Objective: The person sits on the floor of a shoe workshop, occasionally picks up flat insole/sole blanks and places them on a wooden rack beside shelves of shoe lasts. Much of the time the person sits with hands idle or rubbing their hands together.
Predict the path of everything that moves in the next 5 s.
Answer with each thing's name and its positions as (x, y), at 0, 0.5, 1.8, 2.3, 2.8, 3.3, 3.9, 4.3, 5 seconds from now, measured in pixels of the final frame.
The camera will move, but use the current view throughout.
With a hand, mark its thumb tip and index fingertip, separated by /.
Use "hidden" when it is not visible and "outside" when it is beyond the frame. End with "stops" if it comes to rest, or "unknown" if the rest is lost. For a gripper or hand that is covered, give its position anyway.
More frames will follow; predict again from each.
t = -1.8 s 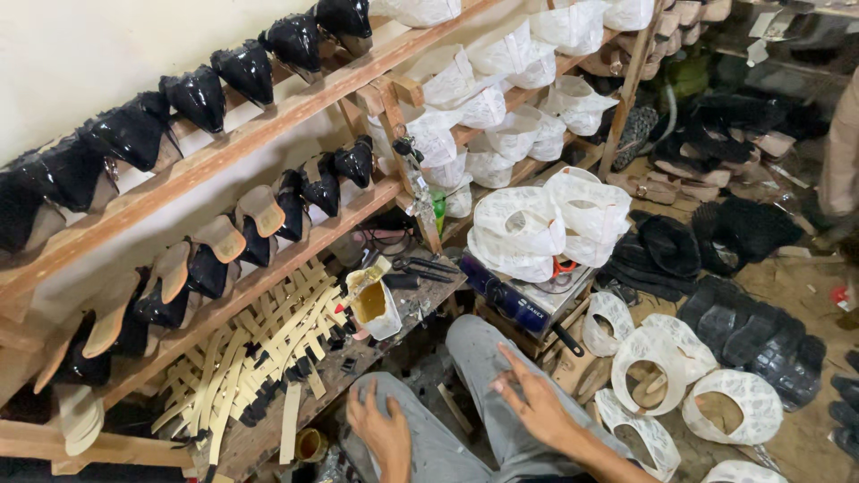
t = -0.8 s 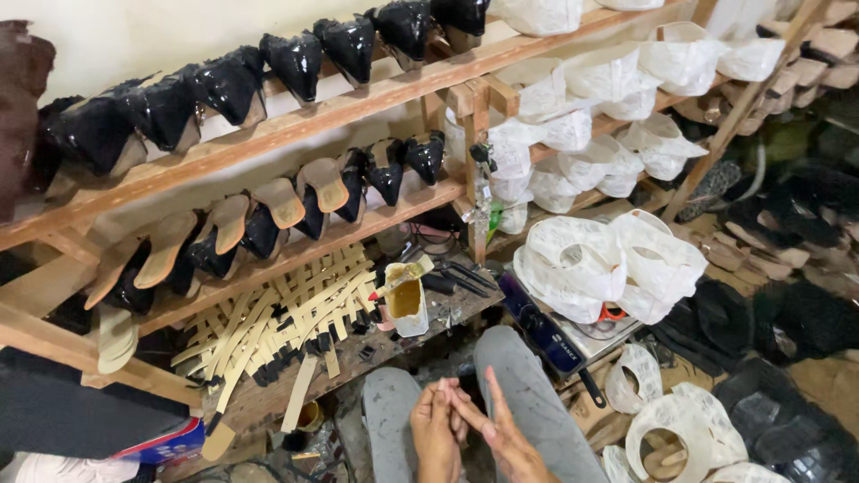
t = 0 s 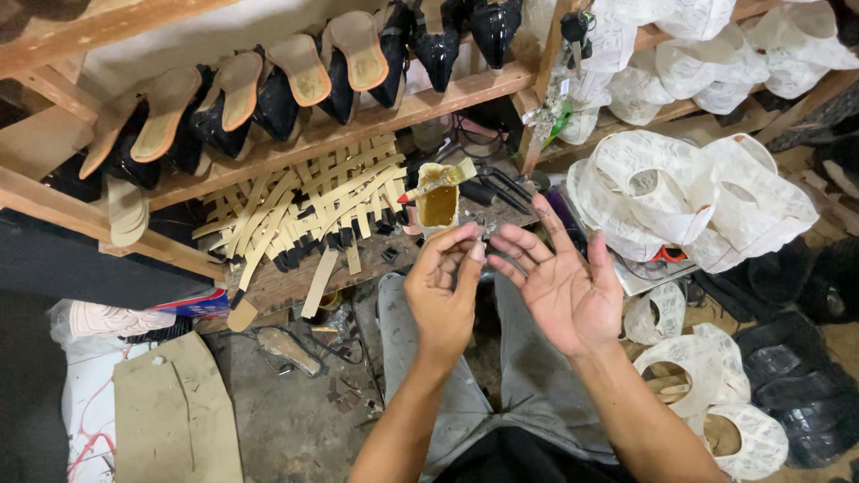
left hand: (478, 251)/(470, 227) (511, 250)/(489, 219) (487, 255)/(470, 230) (491, 255)/(449, 214) (492, 256)/(455, 229) (492, 267)/(478, 247) (494, 253)/(448, 214) (461, 250)/(450, 224) (454, 281)/(430, 248)
right hand: (604, 229)/(534, 195) (609, 243)/(517, 215) (599, 222)/(507, 205) (584, 243)/(497, 218) (521, 283)/(493, 233) (593, 221)/(514, 209) (596, 248)/(504, 220) (555, 246)/(536, 203) (484, 288)/(495, 233)

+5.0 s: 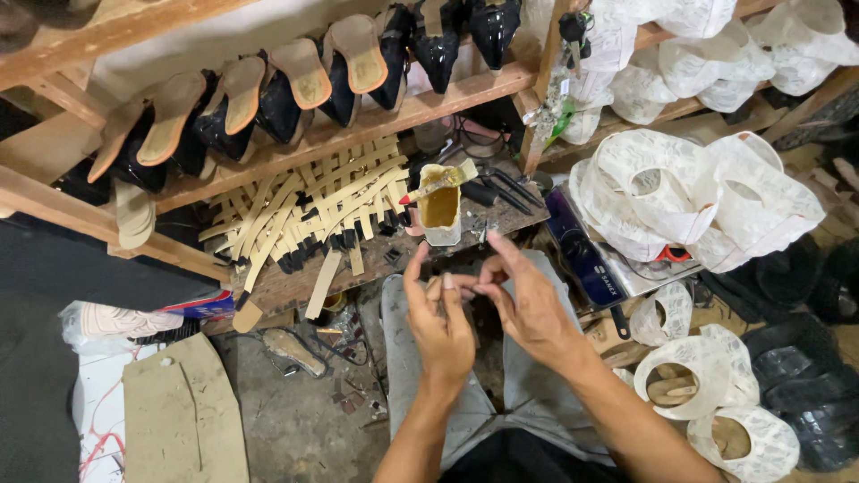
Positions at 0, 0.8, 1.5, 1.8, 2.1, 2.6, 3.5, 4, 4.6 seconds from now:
left hand: (453, 280)/(430, 247) (390, 329)/(375, 309) (476, 341)/(475, 326) (477, 353)/(469, 349) (461, 350)/(456, 354) (402, 314)/(358, 302) (437, 273)/(427, 258) (442, 270)/(442, 261) (436, 271)/(437, 261)
right hand: (484, 287)/(494, 232) (545, 297)/(555, 269) (501, 311)/(504, 276) (498, 311)/(492, 279) (515, 278)/(518, 251) (506, 260)/(521, 226) (479, 260)/(483, 229) (474, 260)/(471, 239) (493, 253)/(495, 229)

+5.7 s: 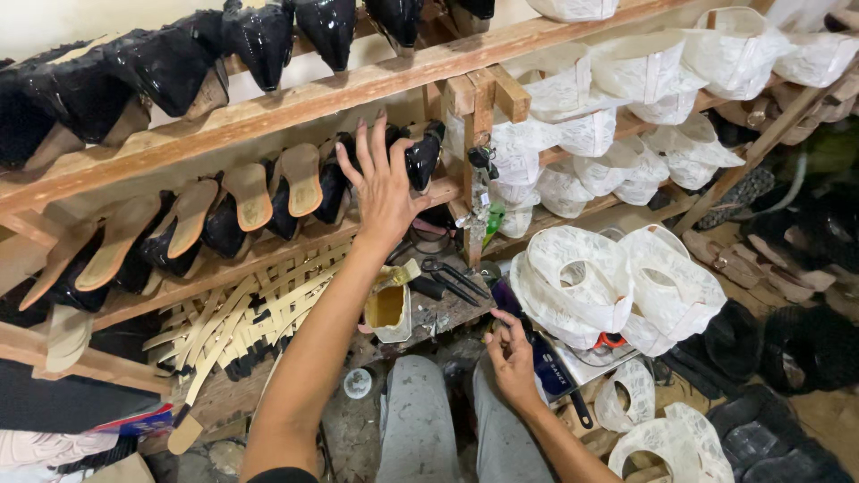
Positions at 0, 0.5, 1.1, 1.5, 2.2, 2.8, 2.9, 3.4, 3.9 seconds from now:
left hand: (436, 199)/(408, 147) (432, 198)/(410, 146) (432, 201)/(402, 142) (437, 193)/(408, 146) (446, 203)/(405, 144) (436, 312)/(454, 331) (420, 348)/(442, 361) (373, 424)/(355, 391) (384, 436)/(347, 384)
right hand: (487, 336)/(492, 314) (477, 336)/(481, 315) (472, 336)/(476, 316) (468, 337)/(470, 318) (468, 339)/(469, 320) (470, 339)/(472, 320) (470, 338)/(472, 320) (467, 340)/(468, 323) (480, 375)/(512, 336)

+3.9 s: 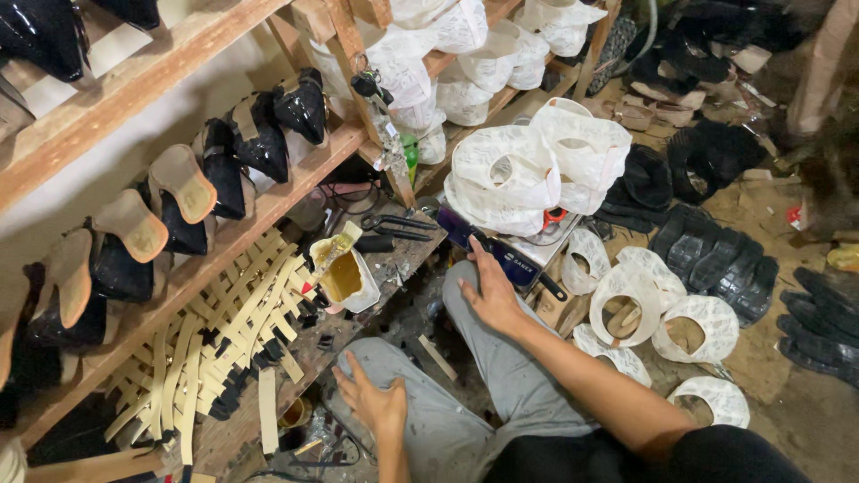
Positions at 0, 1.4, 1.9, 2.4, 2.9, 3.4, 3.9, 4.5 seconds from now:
left hand: (400, 380)/(345, 353) (444, 339)/(442, 328) (437, 346)/(442, 342) (407, 356)/(389, 343) (403, 351)/(393, 336) stops
right hand: (462, 284)/(476, 236) (451, 334)/(439, 272) (468, 343)/(410, 289) (485, 262)/(425, 267) (434, 315)/(422, 301) (429, 323)/(417, 313) stops

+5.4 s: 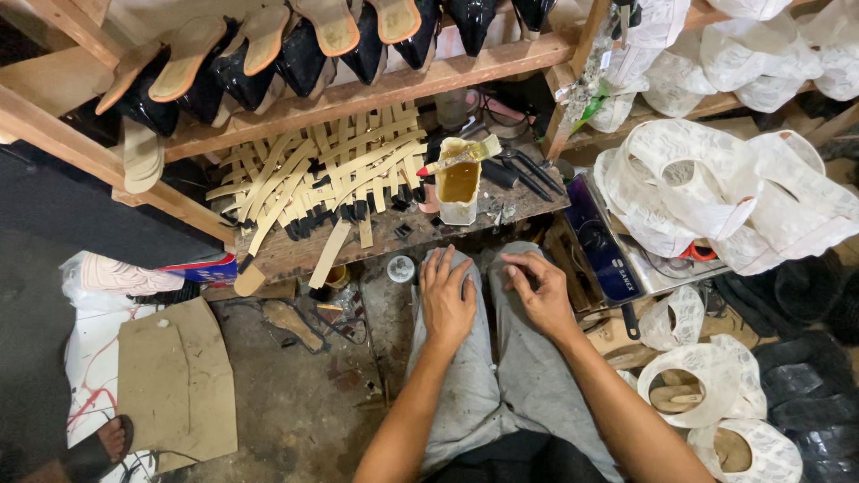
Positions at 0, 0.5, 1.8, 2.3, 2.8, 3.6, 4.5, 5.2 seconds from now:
left hand: (468, 278)/(467, 261) (469, 275)/(468, 255) (505, 274)/(497, 262) (460, 270)/(448, 245) (453, 272)/(430, 242) (463, 307)/(425, 262) (456, 282)/(423, 244) (456, 284)/(424, 244)
right hand: (510, 269)/(503, 258) (522, 265)/(515, 254) (478, 279)/(516, 228) (503, 256)/(539, 207) (485, 255)/(486, 227) (525, 299)/(555, 249) (499, 241)/(511, 199) (500, 242)/(507, 206)

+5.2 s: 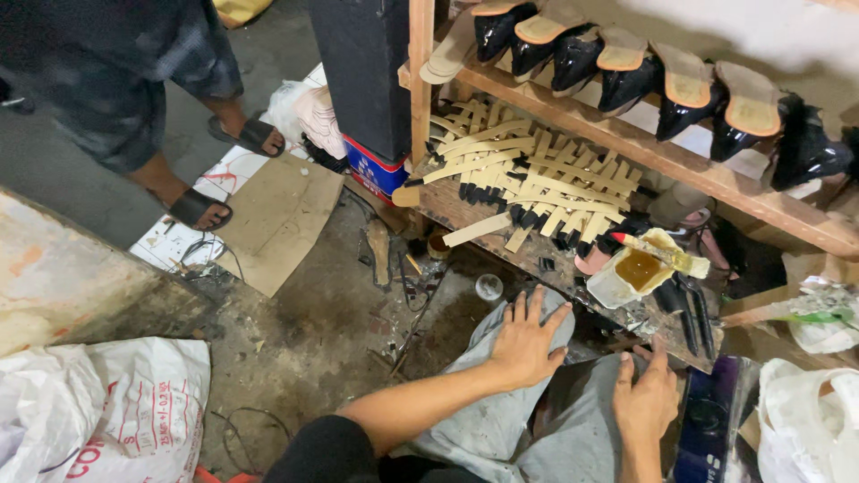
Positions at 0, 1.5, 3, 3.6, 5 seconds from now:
stack of beige insole blanks: (448, 51) (448, 51) (464, 63) (400, 208) (419, 272)
left hand: (563, 354)/(567, 301) (564, 350)/(566, 302) (431, 90)/(433, 84) (378, 224)/(407, 212) (415, 296)/(420, 279)
right hand: (626, 356)/(659, 336) (626, 357)/(656, 339) (630, 361)/(650, 344) (623, 356)/(641, 339) (465, 292)/(462, 279)

